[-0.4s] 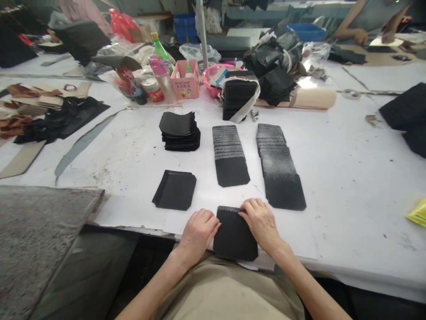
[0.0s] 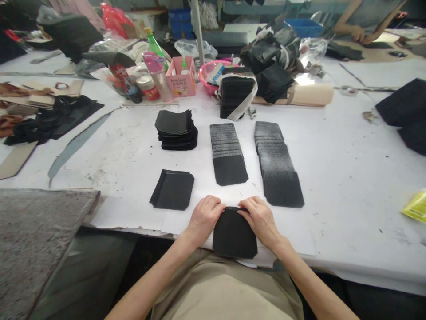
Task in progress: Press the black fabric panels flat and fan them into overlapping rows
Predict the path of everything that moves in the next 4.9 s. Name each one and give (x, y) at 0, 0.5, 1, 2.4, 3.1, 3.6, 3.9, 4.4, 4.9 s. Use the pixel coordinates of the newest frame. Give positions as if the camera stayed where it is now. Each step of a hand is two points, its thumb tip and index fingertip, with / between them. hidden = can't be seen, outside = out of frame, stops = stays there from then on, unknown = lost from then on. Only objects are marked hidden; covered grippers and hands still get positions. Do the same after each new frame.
left hand: (224, 209)/(226, 209) (223, 214)/(226, 212) (223, 216)/(227, 212) (217, 217)/(223, 212) (226, 217)/(240, 209) (226, 218)/(241, 209) (229, 220)/(241, 210) (230, 222)/(245, 215) (231, 221)/(244, 215)
right hand: (240, 208)/(238, 209) (242, 214)/(234, 211) (242, 215)/(234, 211) (253, 215)/(244, 211) (256, 215)/(247, 211) (256, 215)/(249, 211) (258, 216)/(250, 213) (254, 208)/(252, 211) (258, 211)/(251, 212)

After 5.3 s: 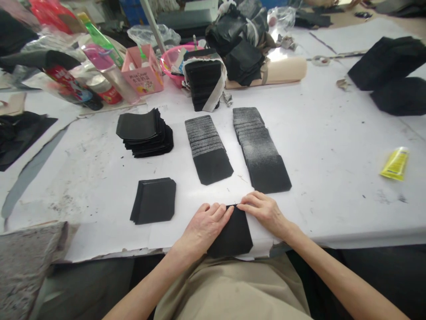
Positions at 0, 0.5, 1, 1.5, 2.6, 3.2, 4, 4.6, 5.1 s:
black fabric panel: (230, 231) (229, 231) (230, 231) (224, 232) (217, 229) (162, 197) (155, 200) stops
black fabric panel: (213, 165) (213, 165) (213, 165) (213, 165) (213, 165) (213, 165) (224, 151) (228, 220) (228, 222)
left hand: (221, 219)/(232, 208) (224, 218)/(234, 207) (225, 217)/(235, 205) (204, 230)/(213, 217) (206, 219)/(206, 220) (136, 199)/(136, 192) (216, 184)/(213, 171) (203, 205)/(204, 207) (207, 218)/(207, 223)
right hand: (245, 208)/(237, 207) (249, 208)/(239, 206) (249, 209)/(239, 205) (253, 206)/(243, 205) (221, 205)/(222, 204) (215, 180)/(213, 173) (233, 165)/(232, 164) (229, 238)/(229, 240) (228, 200)/(228, 197)

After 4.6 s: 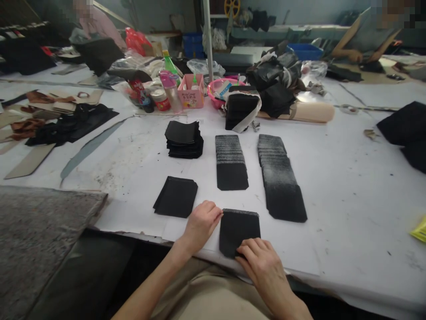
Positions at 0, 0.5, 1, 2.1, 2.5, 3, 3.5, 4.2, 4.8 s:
left hand: (220, 212)/(220, 215) (220, 227)/(219, 231) (228, 216)/(230, 213) (226, 221)/(230, 216) (227, 220)/(232, 215) (226, 222)/(234, 217) (229, 224)/(237, 216) (231, 224)/(242, 216) (236, 225)/(249, 217)
right hand: (239, 253)/(238, 254) (242, 216)/(243, 212) (241, 217)/(242, 217) (244, 221)/(238, 217) (244, 221)/(238, 217) (244, 221)/(238, 217) (247, 221)/(240, 218) (256, 222)/(250, 219) (262, 222)/(252, 219)

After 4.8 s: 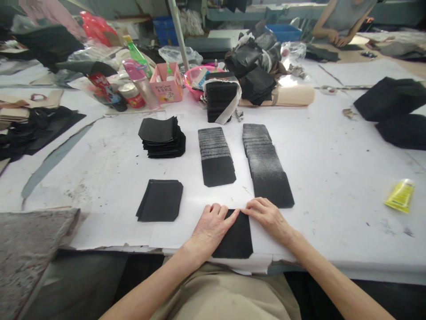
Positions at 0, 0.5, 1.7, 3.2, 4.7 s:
black fabric panel: (231, 234) (230, 234) (225, 236) (160, 198) (161, 200)
black fabric panel: (219, 171) (219, 171) (219, 171) (218, 173) (227, 233)
left hand: (226, 220)/(237, 210) (227, 220)/(238, 209) (208, 221)/(211, 212) (176, 201)/(180, 195) (209, 221)/(209, 223)
right hand: (250, 213)/(241, 211) (255, 212)/(243, 207) (231, 212)/(233, 216) (220, 181)/(218, 182) (228, 210)/(227, 209)

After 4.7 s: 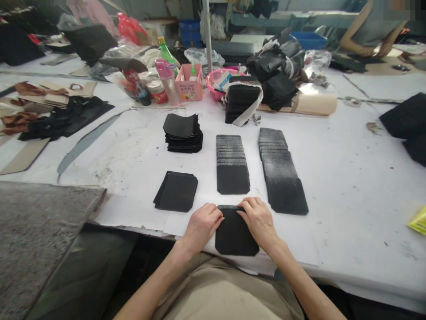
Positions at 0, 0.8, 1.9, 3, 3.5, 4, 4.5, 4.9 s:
left hand: (222, 217)/(221, 219) (225, 214)/(227, 212) (224, 213)/(229, 210) (222, 216)/(233, 208) (219, 217)/(227, 209) (217, 217)/(223, 211) (223, 215)/(229, 209) (234, 218)/(241, 211)
right hand: (241, 209)/(239, 208) (242, 212)/(235, 211) (242, 215)/(234, 210) (246, 214)/(240, 211) (250, 214)/(243, 211) (254, 215)/(247, 211) (257, 213)/(249, 210) (258, 214)/(249, 211)

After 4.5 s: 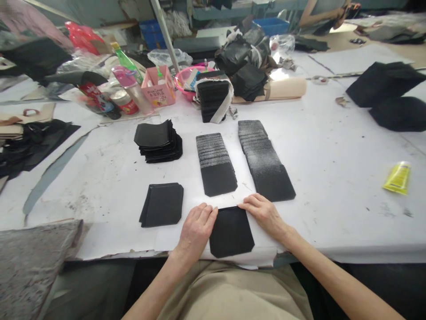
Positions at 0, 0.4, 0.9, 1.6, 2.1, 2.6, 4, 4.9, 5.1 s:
black fabric panel: (231, 232) (232, 232) (232, 231) (232, 230) (225, 234) (223, 242) (158, 202) stops
black fabric panel: (219, 178) (219, 178) (219, 178) (219, 178) (219, 178) (219, 178) (217, 174) (229, 226) (229, 227)
left hand: (213, 218)/(218, 210) (225, 219)/(231, 209) (226, 218)/(236, 207) (225, 219)/(232, 209) (207, 226)/(213, 218) (214, 222)/(213, 220) (172, 206)/(173, 198) (210, 213)/(210, 215) (212, 222)/(213, 224)
right hand: (246, 208)/(239, 207) (247, 209)/(238, 208) (247, 208)/(240, 207) (250, 211)/(239, 205) (235, 210)/(232, 205) (227, 215)/(231, 217) (225, 184)/(225, 185) (235, 242)/(234, 246) (235, 226)/(234, 230)

